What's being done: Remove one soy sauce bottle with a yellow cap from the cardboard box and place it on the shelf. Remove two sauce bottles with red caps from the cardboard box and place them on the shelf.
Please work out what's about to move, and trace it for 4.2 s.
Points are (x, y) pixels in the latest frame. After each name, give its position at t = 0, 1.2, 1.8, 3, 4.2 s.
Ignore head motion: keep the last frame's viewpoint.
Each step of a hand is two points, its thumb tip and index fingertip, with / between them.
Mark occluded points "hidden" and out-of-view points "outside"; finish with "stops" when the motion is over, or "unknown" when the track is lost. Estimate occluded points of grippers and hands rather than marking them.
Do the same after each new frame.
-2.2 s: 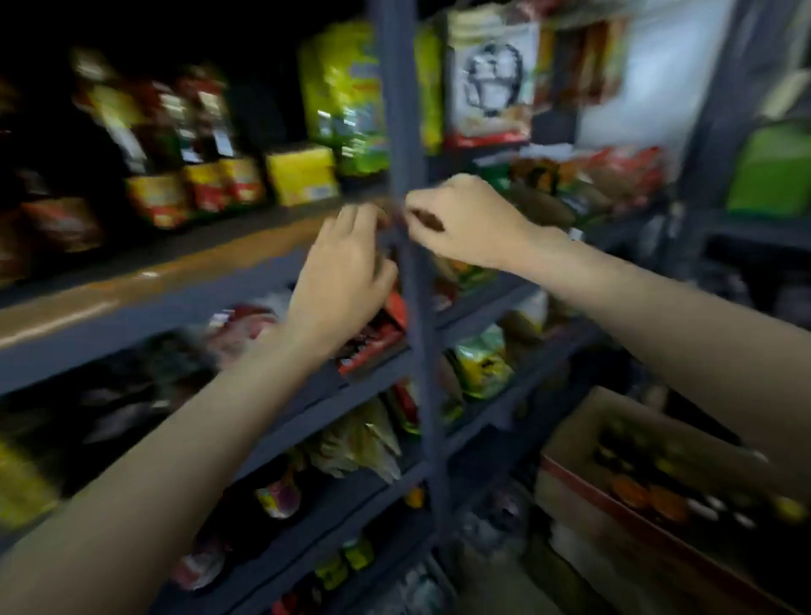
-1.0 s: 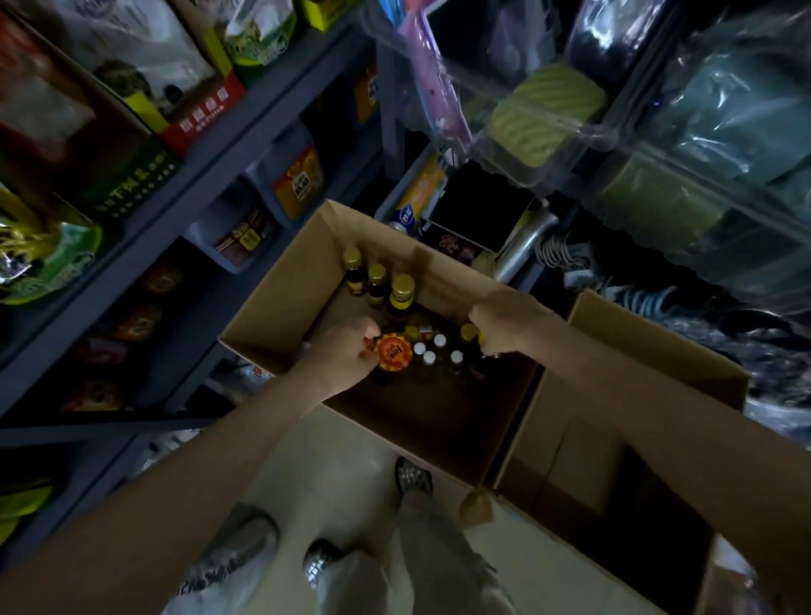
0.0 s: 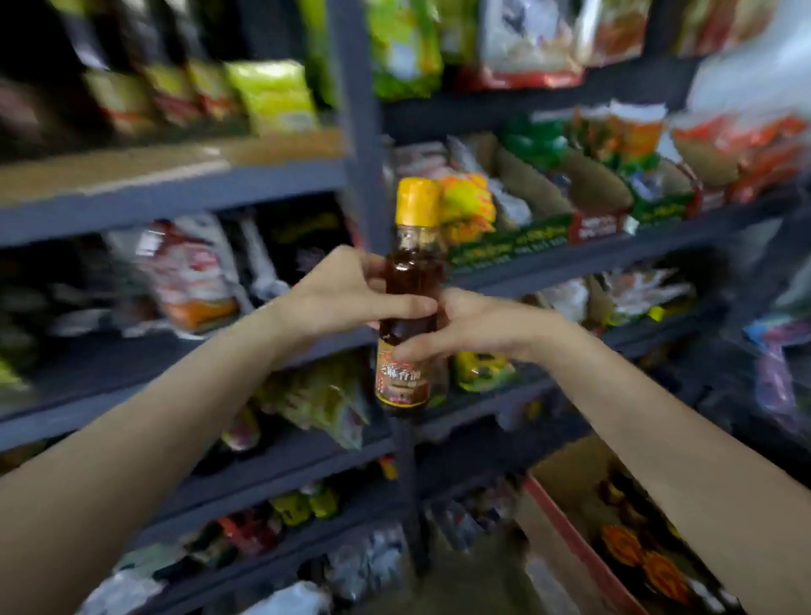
dark sesame oil bottle with yellow cap and brown label: (411, 297) outside outside hidden hidden
chili sauce jar with red and yellow lid: (620, 552) hidden hidden (608, 547) (591, 466)
chili sauce jar with red and yellow lid: (663, 580) hidden hidden hidden (633, 556)
left hand: (433, 308)/(424, 301) outside outside (556, 466)/(561, 455) (618, 472)/(599, 445)
right hand: (391, 356)/(372, 323) outside outside/(8, 71) (623, 555)/(601, 515) (650, 576)/(620, 520)

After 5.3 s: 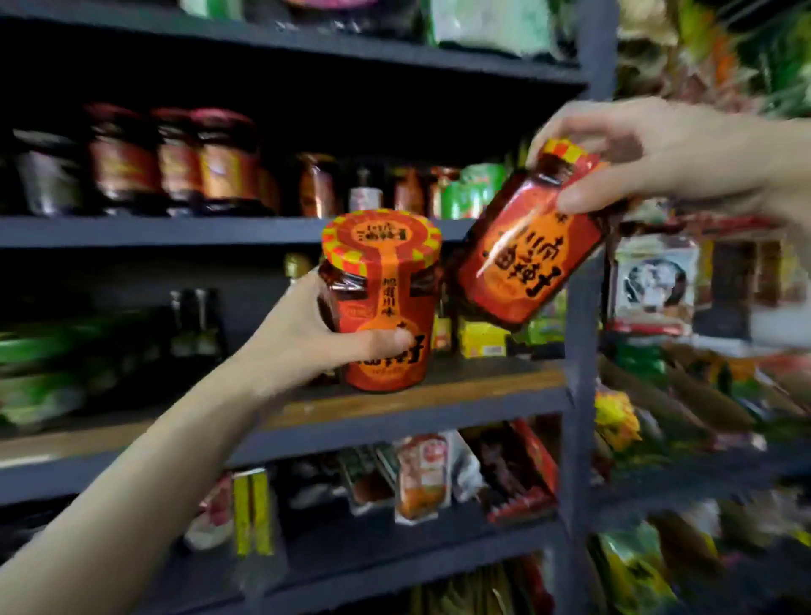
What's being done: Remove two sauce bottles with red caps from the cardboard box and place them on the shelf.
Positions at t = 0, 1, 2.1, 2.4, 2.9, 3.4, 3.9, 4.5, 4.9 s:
chili sauce jar with red and yellow lid: (381, 302) (207, 100) (217, 120) (234, 118) (313, 160) (307, 165) (292, 164) stops
chili sauce jar with red and yellow lid: (530, 237) (318, 162) (310, 179) (307, 175) hidden hidden hidden hidden hidden
left hand: (423, 381)/(383, 289) (267, 124)/(219, 72) (261, 130)/(233, 100) (278, 122)/(257, 105) (222, 105)/(212, 104) (245, 186)/(214, 159) (250, 183)/(217, 161) (226, 191)/(222, 157) (224, 196)/(224, 161)
right hand: (544, 212)/(528, 166) (301, 131)/(279, 94) (312, 210)/(302, 209) (301, 145)/(285, 105) (302, 189)/(327, 151) (299, 195)/(342, 158) (286, 194)/(337, 148) (316, 196)/(330, 137) (292, 203)/(331, 137)

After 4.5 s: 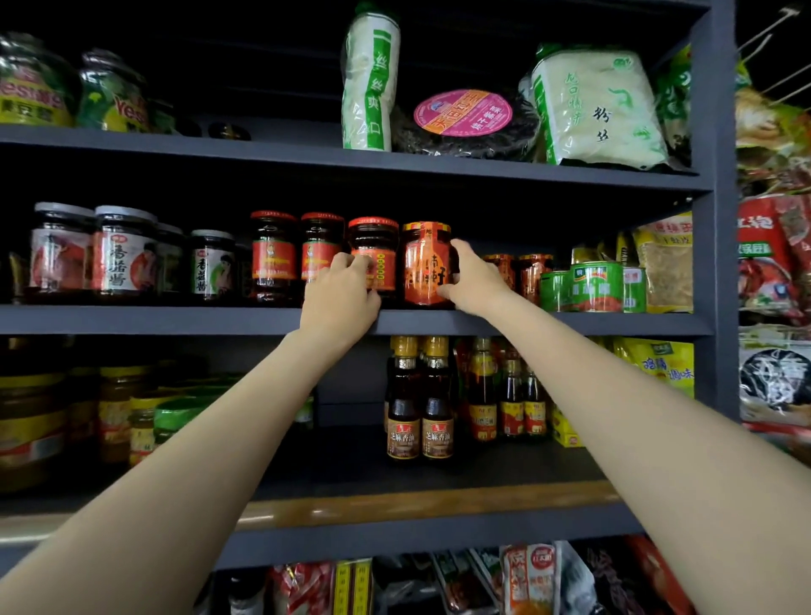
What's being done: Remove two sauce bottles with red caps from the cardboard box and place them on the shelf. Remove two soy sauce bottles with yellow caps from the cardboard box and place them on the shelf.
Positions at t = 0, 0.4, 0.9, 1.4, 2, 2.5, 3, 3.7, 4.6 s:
left hand: (370, 285)/(366, 255) (368, 290)/(367, 258) (406, 288)/(413, 271) (414, 293)/(418, 284) (536, 298)/(535, 283) outside outside outside outside
right hand: (441, 288)/(454, 236) (418, 293)/(452, 234) (415, 296)/(445, 240) (414, 301)/(445, 241) (549, 282)/(533, 239) outside outside outside outside

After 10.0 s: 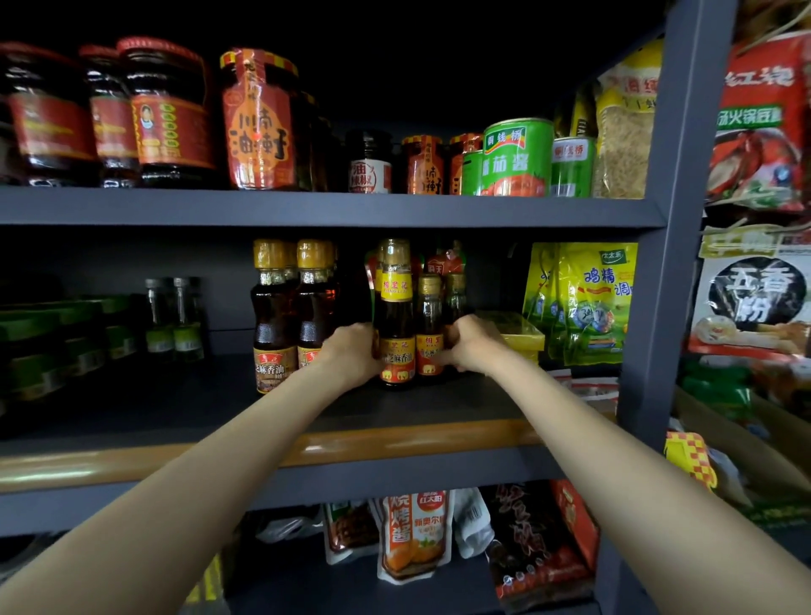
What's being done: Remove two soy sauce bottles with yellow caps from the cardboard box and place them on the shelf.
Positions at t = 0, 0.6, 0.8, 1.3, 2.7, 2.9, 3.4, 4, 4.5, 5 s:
tall dark bottle with gold cap and yellow neck label: (395, 313) (390, 276) stops
small dark bottle with gold cap and red-yellow label: hidden hidden hidden outside outside outside outside (358, 352) (372, 341) (397, 349)
small dark bottle with gold cap and red-yellow label: hidden outside outside outside outside outside outside (492, 324) (450, 347) (438, 348)
left hand: (384, 360)/(376, 340) outside outside outside outside outside outside (376, 368)/(385, 310) (390, 336)/(361, 301) (410, 351)/(409, 331)
right hand: (432, 359)/(441, 350) outside outside outside outside outside outside (481, 310)/(484, 283) (435, 307)/(445, 278) (422, 365)/(441, 326)

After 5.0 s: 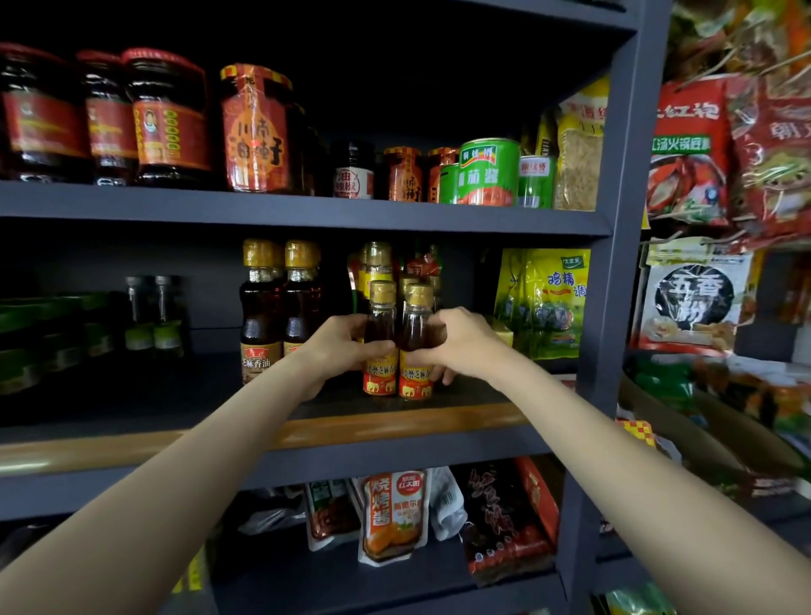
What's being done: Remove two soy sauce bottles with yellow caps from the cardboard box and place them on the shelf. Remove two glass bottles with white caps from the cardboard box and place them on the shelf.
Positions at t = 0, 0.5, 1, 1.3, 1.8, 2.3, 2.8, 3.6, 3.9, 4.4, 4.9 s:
tall dark bottle with gold cap and yellow neck label: (376, 276) (376, 276) (376, 276) (376, 276) (376, 276) (371, 311) (361, 312) hidden hidden hidden hidden
small dark bottle with gold cap and red-yellow label: (381, 340) (382, 341) (382, 342) (382, 341) (392, 339) (422, 333) (416, 333) hidden hidden hidden hidden
small dark bottle with gold cap and red-yellow label: (417, 342) (446, 327) (441, 325) (436, 325) (437, 312) (437, 312) (437, 312) hidden hidden hidden hidden
left hand: (392, 344)/(391, 326) (393, 347)/(390, 326) (393, 345)/(385, 322) (393, 345)/(386, 324) (389, 368)/(383, 358) (369, 379)/(377, 347) (352, 366)/(371, 339) outside outside outside outside
right hand: (403, 357)/(420, 323) (437, 335)/(454, 303) (436, 334)/(446, 308) (432, 332)/(442, 308) (376, 363)/(392, 345) (413, 352)/(422, 338) (413, 355)/(429, 335) outside outside outside outside

